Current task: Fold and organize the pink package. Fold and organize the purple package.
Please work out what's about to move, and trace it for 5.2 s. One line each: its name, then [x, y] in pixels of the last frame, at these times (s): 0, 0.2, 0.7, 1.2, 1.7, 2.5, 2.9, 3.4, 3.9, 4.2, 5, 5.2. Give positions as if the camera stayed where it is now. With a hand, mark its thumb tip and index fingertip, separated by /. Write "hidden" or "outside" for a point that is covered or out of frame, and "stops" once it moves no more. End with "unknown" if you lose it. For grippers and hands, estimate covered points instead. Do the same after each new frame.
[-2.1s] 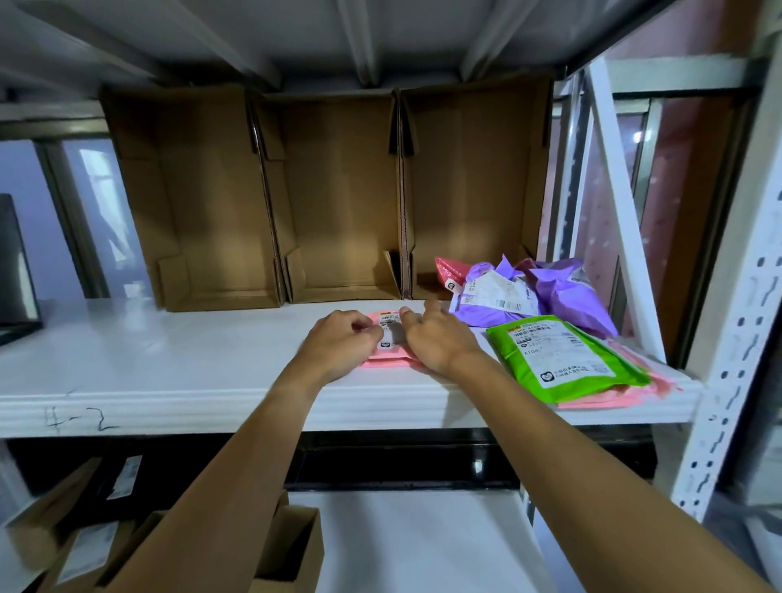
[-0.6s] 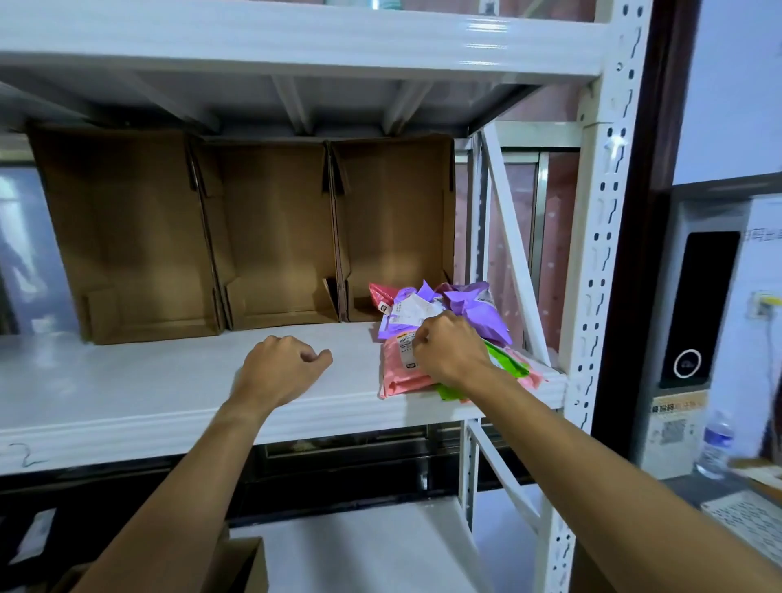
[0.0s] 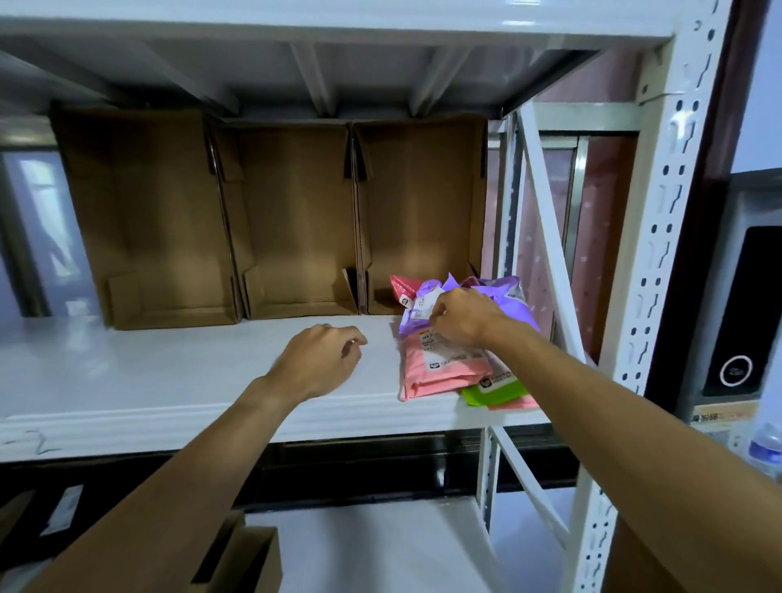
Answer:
purple mailer package: [425, 307] [428, 302] [435, 299] [417, 294] [342, 324] [312, 354] [313, 355] [315, 346] [308, 347] [306, 348] [310, 360] [310, 362]
left hand: [357, 340]/[366, 337] [385, 325]/[391, 330] [407, 324]/[407, 329] [390, 323]/[388, 326] [318, 279]/[317, 313] [289, 326]/[302, 334] [287, 326]/[296, 334] [267, 314]/[273, 333] [251, 326]/[264, 329] [278, 324]/[264, 312] [293, 323]/[290, 361] [285, 333]/[290, 347]
right hand: [440, 319]/[440, 326] [447, 308]/[445, 320] [453, 291]/[451, 292] [433, 280]/[430, 281] [358, 296]/[353, 294] [329, 319]/[335, 299] [342, 321]/[340, 327] [368, 301]/[367, 311] [357, 311]/[365, 308] [353, 332]/[343, 318] [345, 323]/[346, 345] [333, 326]/[335, 347]

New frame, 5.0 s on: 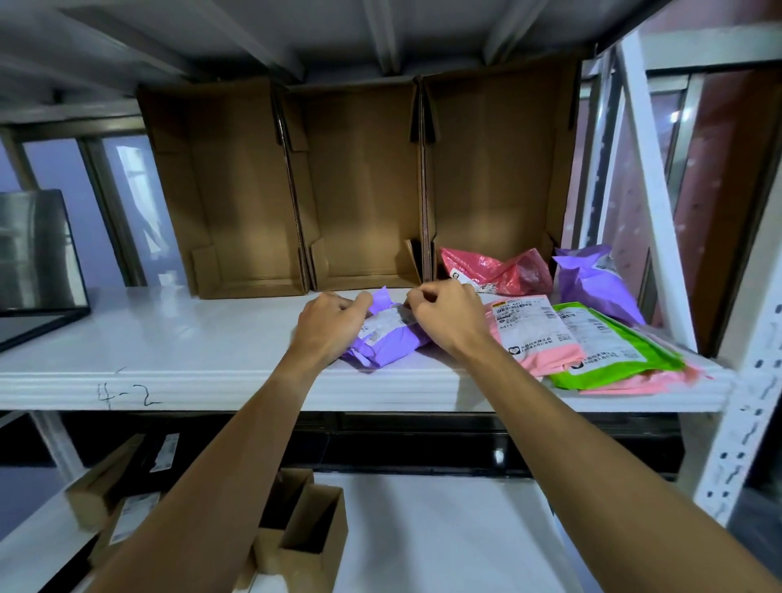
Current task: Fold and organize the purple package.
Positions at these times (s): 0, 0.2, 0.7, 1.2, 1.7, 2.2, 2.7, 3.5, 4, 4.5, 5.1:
purple mailer package: [384, 331] [384, 333] [381, 323] [381, 326] [381, 328] [403, 335] [388, 341] [394, 341] [394, 340] [387, 339] [386, 341]
left hand: [363, 294]/[360, 333] [354, 304]/[360, 319] [350, 313]/[355, 309] [339, 285]/[348, 286] [342, 289]/[364, 327] [386, 310]/[388, 312] [384, 303]/[363, 307] [389, 326]/[387, 311] [385, 327]/[389, 318] [385, 337]/[380, 313] [378, 323]/[379, 336]
right hand: [416, 295]/[416, 318] [403, 298]/[404, 320] [393, 303]/[397, 306] [394, 313]/[397, 299] [405, 306]/[405, 309] [418, 299]/[415, 318] [400, 314]/[397, 326] [405, 318]/[400, 324] [396, 316]/[383, 310] [392, 327]/[395, 324] [400, 331]/[397, 323]

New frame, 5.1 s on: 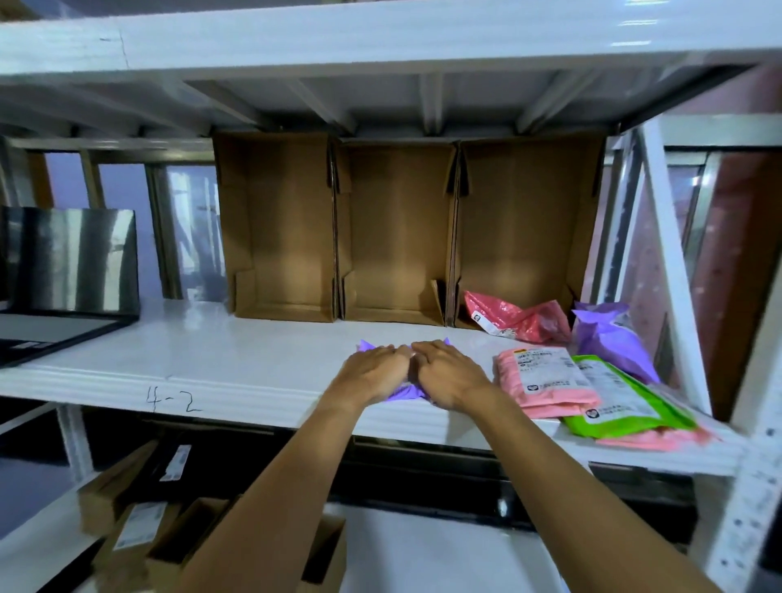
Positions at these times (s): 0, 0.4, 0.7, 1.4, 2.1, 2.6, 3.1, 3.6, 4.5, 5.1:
purple mailer package: [409, 373] [410, 374] [412, 375] [415, 374] [401, 372] [405, 372] [396, 371] [418, 373] [417, 372] [426, 374]
left hand: [404, 355]/[403, 367] [413, 357]/[414, 361] [417, 368]/[419, 349] [419, 363]/[412, 349] [374, 361]/[367, 345] [375, 362]/[369, 346] [376, 356]/[383, 338] [408, 360]/[401, 366] [410, 365]/[410, 376] [427, 357]/[426, 349]
right hand: [424, 365]/[420, 357] [423, 358]/[417, 351] [421, 361]/[426, 369] [422, 364]/[419, 366] [423, 347]/[426, 343] [436, 339]/[431, 360] [429, 346]/[421, 331] [419, 365]/[411, 346] [435, 357]/[431, 365] [439, 365]/[437, 356]

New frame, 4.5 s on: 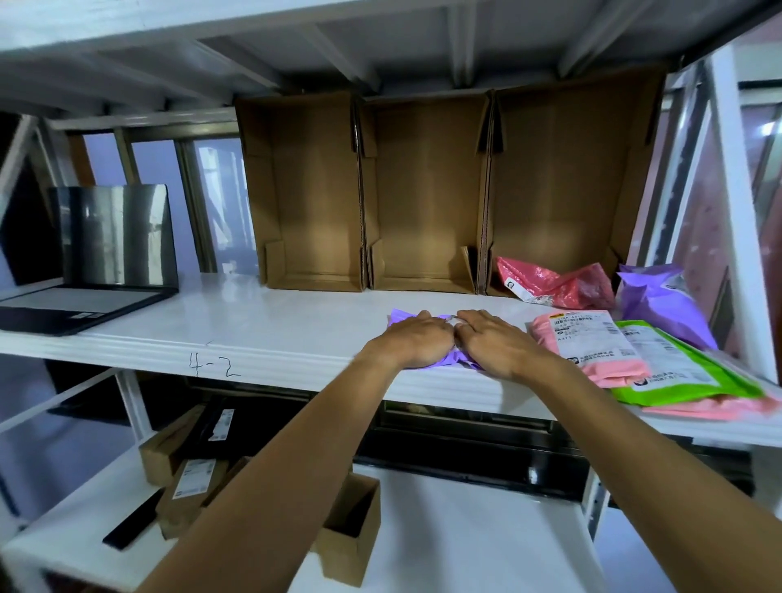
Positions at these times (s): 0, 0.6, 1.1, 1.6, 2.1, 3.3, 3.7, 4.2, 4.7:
left hand: [441, 332]/[440, 344] [459, 324]/[457, 317] [464, 320]/[453, 317] [465, 321]/[466, 318] [429, 331]/[420, 330] [418, 304]/[427, 304] [470, 334]/[467, 309] [472, 319]/[466, 322] [440, 323]/[422, 333]
right hand: [466, 325]/[462, 333] [471, 332]/[469, 324] [466, 307]/[459, 304] [469, 316]/[461, 330] [474, 329]/[478, 344] [479, 297]/[473, 313] [480, 315]/[470, 330] [473, 313]/[470, 337] [476, 328]/[473, 337]

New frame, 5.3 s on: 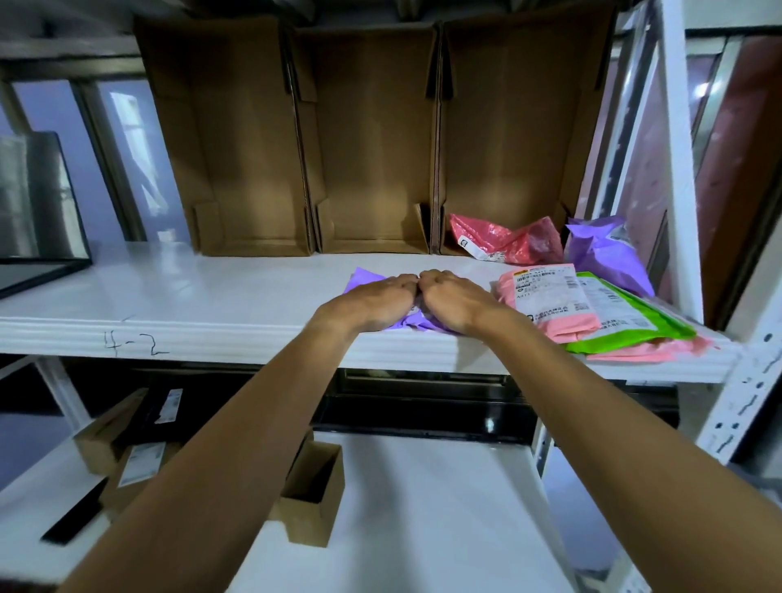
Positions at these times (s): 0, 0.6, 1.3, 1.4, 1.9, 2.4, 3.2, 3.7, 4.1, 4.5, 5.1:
purple mailer package: [409, 304] [406, 305] [406, 304] [407, 302] [391, 303] [391, 302] [382, 306] stops
purple mailer package: [605, 256] [605, 256] [605, 256] [605, 256] [605, 256] [605, 256] [605, 256] [617, 242] [613, 243] [584, 216] [434, 243]
red mailer package: [506, 241] [506, 241] [506, 241] [506, 241] [506, 241] [506, 241] [506, 241] [506, 241] [506, 241] [506, 241] [459, 215]
left hand: [413, 281]/[424, 283] [393, 286]/[389, 286] [391, 286]/[396, 273] [394, 286]/[411, 266] [374, 301]/[371, 284] [358, 290]/[362, 273] [553, 235]/[556, 218] [582, 240]/[590, 216] [571, 242]/[590, 231] [542, 194]/[558, 182] [383, 234]/[394, 229]
right hand: [429, 299]/[424, 304] [428, 301]/[426, 306] [423, 287]/[430, 301] [416, 278]/[423, 289] [424, 275]/[425, 284] [418, 273]/[427, 271] [625, 227]/[624, 232] [635, 270]/[652, 251] [655, 271]/[655, 254] [636, 202]/[632, 187] [492, 255]/[477, 224]

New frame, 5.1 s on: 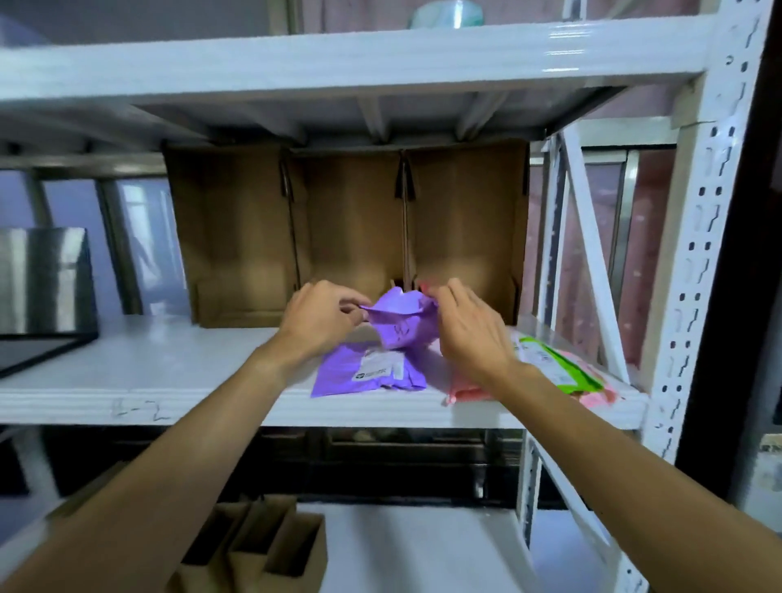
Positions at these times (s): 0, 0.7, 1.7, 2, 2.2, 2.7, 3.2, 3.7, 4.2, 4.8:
purple mailer package: [369, 369] [369, 369] [390, 369] [399, 370] [404, 361] stops
purple mailer package: [401, 318] [361, 340] [366, 352] [376, 352] [379, 352] [353, 363] [365, 367] stops
red mailer package: [424, 292] [423, 310] stops
left hand: [361, 311]/[369, 306] [333, 336]/[339, 326] [372, 332]/[353, 305] [369, 326]/[364, 305] [368, 330]/[366, 305] [349, 360]/[351, 347] [357, 331]/[347, 331] [362, 331]/[369, 334] [367, 337]/[367, 323] [364, 347]/[367, 332]
right hand: [447, 327]/[434, 302] [394, 370]/[374, 351] [401, 369]/[414, 361] [413, 356]/[416, 352] [398, 329]/[401, 331] [353, 339]/[355, 348] [361, 345]/[364, 335] [365, 342]/[362, 339] [377, 341]/[372, 334] [368, 337]/[371, 333]

